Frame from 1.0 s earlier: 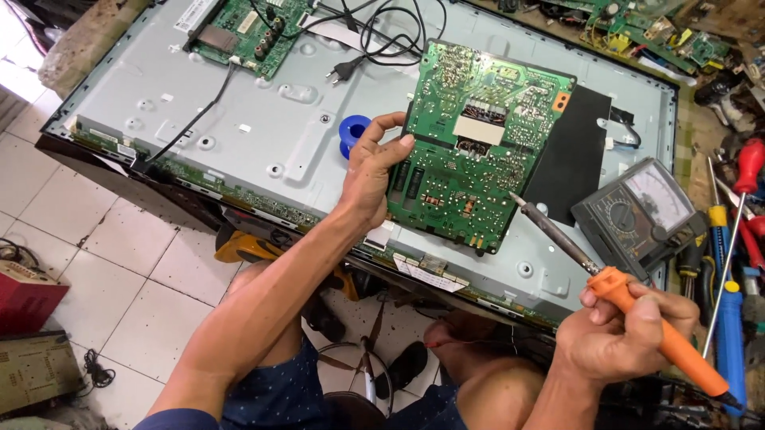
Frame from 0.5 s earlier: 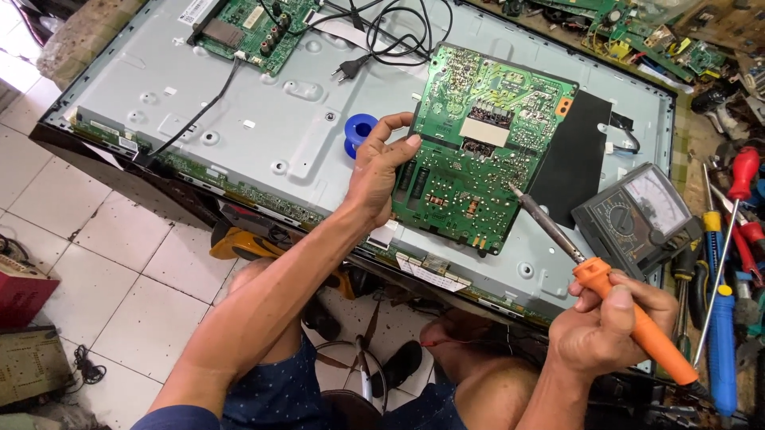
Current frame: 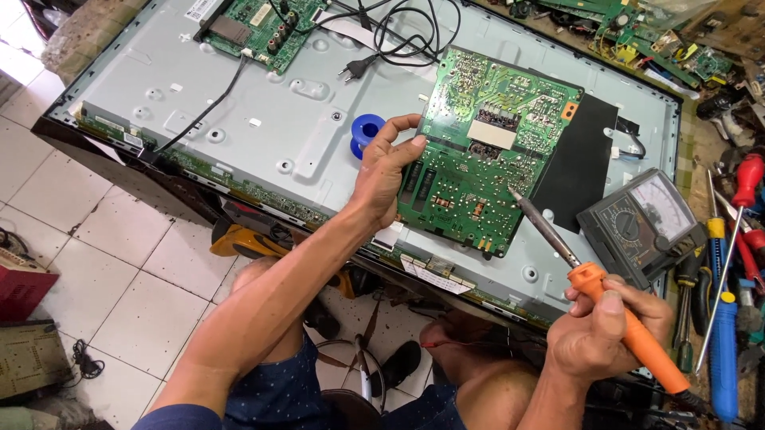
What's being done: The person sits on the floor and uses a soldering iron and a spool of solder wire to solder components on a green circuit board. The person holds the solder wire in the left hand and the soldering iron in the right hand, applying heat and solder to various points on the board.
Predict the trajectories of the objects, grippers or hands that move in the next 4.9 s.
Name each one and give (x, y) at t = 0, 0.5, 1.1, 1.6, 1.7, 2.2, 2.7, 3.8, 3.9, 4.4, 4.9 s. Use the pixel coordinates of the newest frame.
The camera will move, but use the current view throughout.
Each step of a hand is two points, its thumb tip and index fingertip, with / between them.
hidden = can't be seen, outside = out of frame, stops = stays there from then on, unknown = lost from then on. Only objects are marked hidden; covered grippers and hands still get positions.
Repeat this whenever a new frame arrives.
green circuit board: (489, 149) (493, 150) (492, 148) (488, 148) (488, 148) (488, 148) (470, 173) (486, 175) stops
orange-handled soldering iron: (594, 284) (589, 287) (572, 280) (557, 272) (556, 271) (555, 270) (572, 275) (583, 277) (581, 275) (580, 274) (540, 238)
blue solder wire spool: (367, 134) (367, 134) (367, 134) (367, 134) (367, 134) (367, 134) (367, 134) (358, 108) (368, 116) (433, 182) (467, 250)
left hand: (425, 141)/(423, 122) (427, 144)/(422, 123) (424, 142)/(421, 123) (423, 141)/(420, 123) (422, 141)/(420, 121) (422, 140)/(420, 121) (431, 151)/(433, 134) (378, 111)/(359, 85) (387, 113)/(373, 98) (450, 185)/(442, 182) (485, 271)/(475, 254)
right hand: (610, 297)/(618, 293) (607, 301)/(611, 294) (583, 293)/(592, 285) (565, 285)/(577, 277) (562, 282)/(575, 274) (564, 284)/(575, 274) (583, 287)/(591, 279) (593, 288)/(601, 282) (592, 286)/(601, 280) (592, 283)/(599, 277) (506, 266)/(525, 256)

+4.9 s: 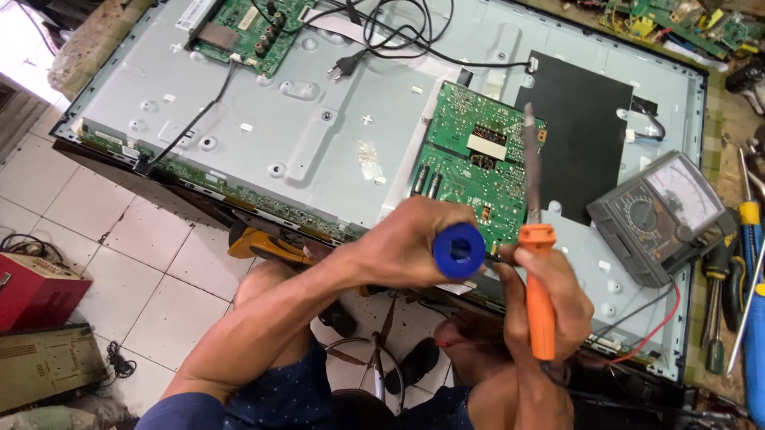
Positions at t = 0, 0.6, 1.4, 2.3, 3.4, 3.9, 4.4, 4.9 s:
orange-handled soldering iron: (537, 236) (596, 239) (578, 259) (566, 252) (567, 252) (572, 254) (569, 252) (566, 251)
blue solder wire spool: (459, 251) (410, 176) (436, 189) stops
left hand: (478, 273)/(467, 255) (435, 191)/(425, 181) (443, 187)/(439, 187) stops
right hand: (502, 267)/(520, 257) (569, 263)/(595, 256) (589, 261)/(593, 266) (580, 253)/(583, 258) (579, 255)/(584, 259) (586, 256)/(591, 259) (581, 254)/(587, 259) (579, 253)/(586, 258)

